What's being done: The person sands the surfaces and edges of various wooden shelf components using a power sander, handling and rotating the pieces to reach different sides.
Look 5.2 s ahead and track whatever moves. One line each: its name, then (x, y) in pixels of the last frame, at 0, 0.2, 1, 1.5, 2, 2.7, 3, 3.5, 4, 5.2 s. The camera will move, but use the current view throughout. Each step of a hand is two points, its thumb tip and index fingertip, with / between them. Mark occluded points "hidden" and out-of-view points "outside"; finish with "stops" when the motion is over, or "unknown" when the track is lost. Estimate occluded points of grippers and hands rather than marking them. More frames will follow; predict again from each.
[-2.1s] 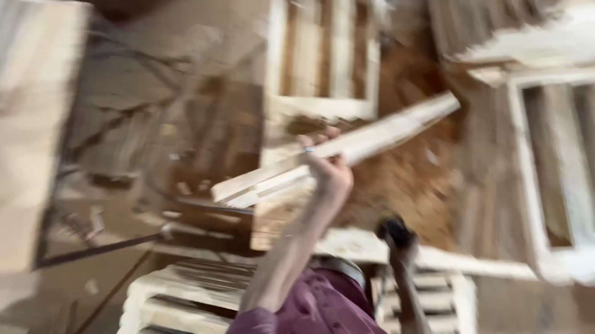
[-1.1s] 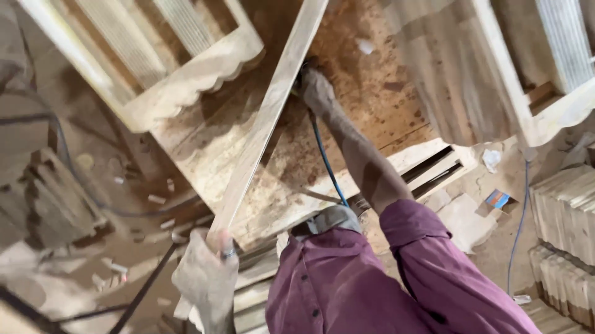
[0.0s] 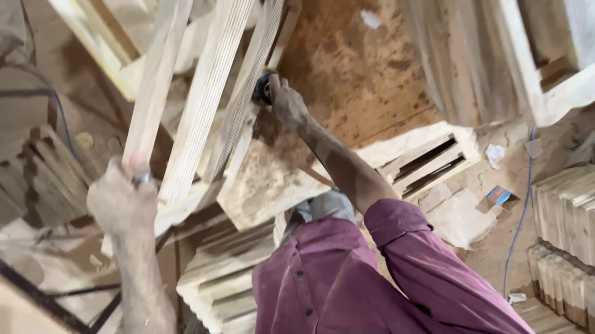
black and yellow power sander: (266, 88) (280, 47) (266, 17) (231, 116) (216, 150) (262, 48) outside (193, 87) (177, 178) outside
slatted wooden shelf panel with scalloped edge: (205, 102) (204, 83) (217, 83) (191, 144) (191, 131) (191, 111) (187, 104) (161, 135) (173, 132) (89, 92)
left hand: (140, 150)/(132, 171) (127, 161)/(122, 184) (181, 150)/(167, 171) (175, 133)/(163, 153) unknown
right hand: (267, 106)/(273, 80) (279, 63)/(291, 33) (263, 24)/outside (224, 116)/(235, 92) (224, 159)/(224, 135) (267, 58)/(283, 21) (244, 2)/outside (193, 89)/(201, 49) (179, 190)/(188, 164) outside

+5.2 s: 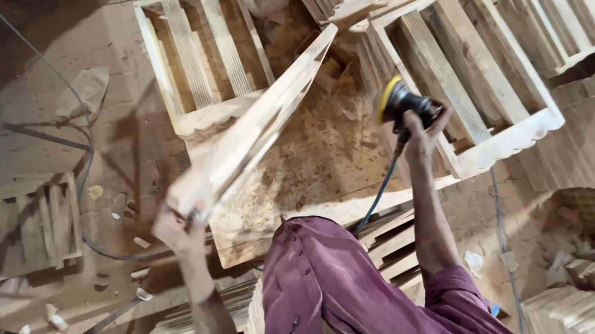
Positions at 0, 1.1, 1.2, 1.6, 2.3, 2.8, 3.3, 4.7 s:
black and yellow power sander: (406, 106) (348, 91) (353, 87) (349, 69) (364, 85) (337, 85) (335, 100) (318, 91)
slatted wooden shelf panel with scalloped edge: (258, 135) (235, 137) (234, 140) (231, 141) (240, 145) (248, 168) (255, 172) (239, 167)
left hand: (201, 198)/(185, 190) (311, 122)/(283, 117) (316, 126)/(287, 118) (316, 122)/(285, 112) (313, 120)/(286, 116) (280, 129)/(271, 131) (307, 144)/(277, 152) (307, 138)/(270, 141)
right hand: (407, 116)/(431, 103) (344, 89)/(351, 74) (346, 84)/(350, 69) (343, 76)/(350, 74) (364, 71)/(374, 52) (332, 87)/(347, 42) (339, 94)/(348, 65) (315, 86)/(324, 70)

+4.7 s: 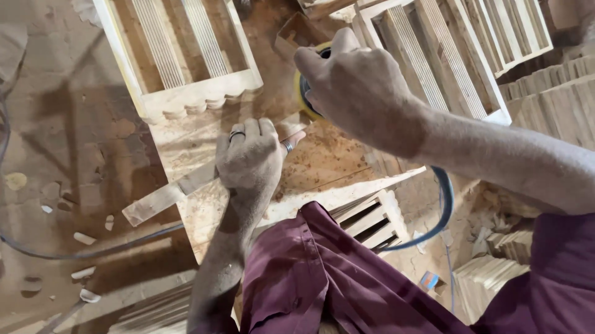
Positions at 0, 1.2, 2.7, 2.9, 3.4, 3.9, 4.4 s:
black and yellow power sander: (318, 82) (306, 130) (316, 108) (327, 111) (299, 132) (271, 152) (259, 140)
slatted wooden shelf panel with scalloped edge: (228, 167) (248, 171) (270, 162) (272, 157) (262, 173) (235, 170) (243, 184)
left hand: (302, 132)/(262, 136) (273, 168)/(225, 184) (296, 160)/(243, 178) (294, 160)/(241, 178) (244, 167)/(232, 176) (218, 164)/(192, 188) (257, 175)/(203, 196)
right hand: (314, 77)/(325, 59) (313, 135)/(321, 95) (316, 117)/(314, 86) (322, 118)/(326, 87) (305, 141)/(310, 90) (282, 161)/(281, 113) (263, 150)/(259, 100)

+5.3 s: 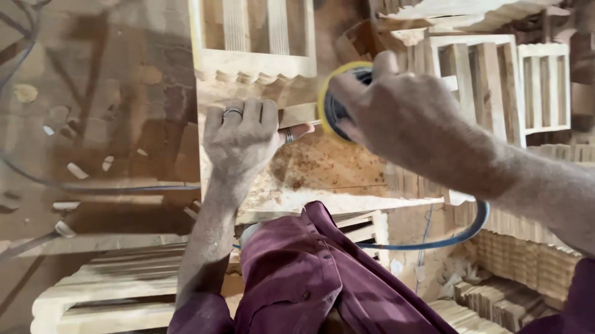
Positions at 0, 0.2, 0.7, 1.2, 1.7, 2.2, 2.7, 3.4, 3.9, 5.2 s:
black and yellow power sander: (346, 100) (345, 100) (296, 108) (264, 127) (271, 106) (267, 109) (293, 92) (209, 124) (184, 119) (448, 70)
slatted wooden shelf panel with scalloped edge: (302, 116) (300, 116) (256, 121) (228, 139) (241, 125) (257, 124) (271, 118) (348, 81) (389, 78) (326, 98)
left hand: (311, 126)/(258, 120) (307, 127)/(253, 119) (259, 129)/(241, 110) (257, 141)/(236, 123) (259, 134)/(244, 111) (269, 132)/(257, 114) (263, 135)/(249, 115) (243, 128)/(228, 103) (240, 119)/(226, 95) (277, 106)/(260, 88)
right hand: (341, 110)/(348, 76) (347, 107)/(357, 66) (299, 119)/(312, 68) (280, 142)/(279, 95) (283, 122)/(282, 70) (283, 122)/(286, 80) (305, 93)/(316, 58) (223, 140)/(219, 100) (197, 132)/(172, 97) (440, 63)/(464, 41)

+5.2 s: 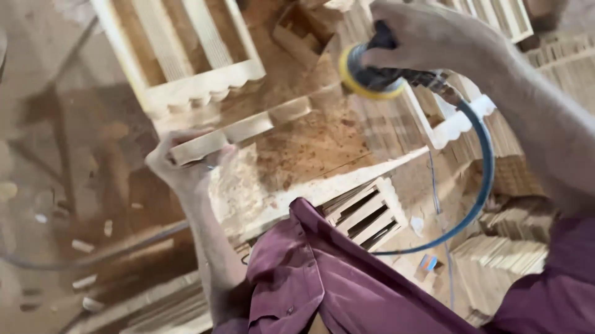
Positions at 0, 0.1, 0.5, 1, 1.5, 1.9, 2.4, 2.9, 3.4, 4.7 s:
black and yellow power sander: (374, 65) (412, 39) (292, 67) (366, 33) (330, 165) (327, 151) stops
slatted wooden shelf panel with scalloped edge: (270, 121) (285, 99) (285, 93) (267, 95) (247, 145) (266, 153) (232, 125) (213, 133) (143, 10) (160, 16)
left hand: (224, 143)/(202, 129) (219, 135)/(203, 125) (176, 138)/(204, 120) (147, 161)/(140, 145) (108, 222)/(79, 205) (71, 246)/(111, 214) (89, 244)/(120, 231) (186, 228)/(177, 223) (115, 123)/(101, 118) (296, 140)/(294, 132)
right hand: (367, 57)/(383, 29) (405, 42)/(426, 15) (287, 100)/(305, 68) (354, 50)/(378, 26) (318, 165)/(335, 146) (376, 118)/(349, 124) (369, 118)/(337, 124) (296, 166)/(302, 154) (240, 64)/(248, 49) (395, 97)/(406, 90)

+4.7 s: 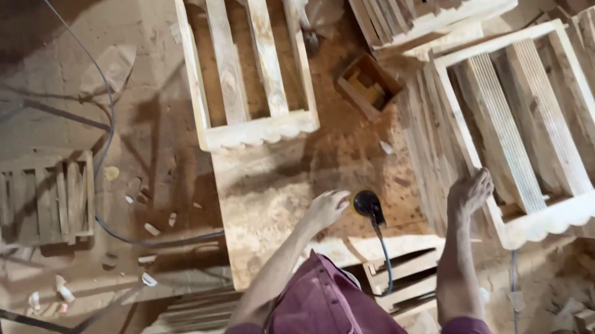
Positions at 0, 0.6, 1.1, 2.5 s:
black and yellow power sander: (368, 205) (368, 205) (368, 205) (370, 243)
slatted wooden shelf panel with grooved slats: (522, 132) (430, 214) (318, 224) (266, 230)
left hand: (345, 204)/(345, 194) (369, 258)/(365, 253) (326, 305)/(319, 300) (299, 300)/(274, 298)
right hand: (462, 178)/(477, 173) (383, 276)/(387, 268) (356, 317)/(377, 303) (361, 256)/(370, 245)

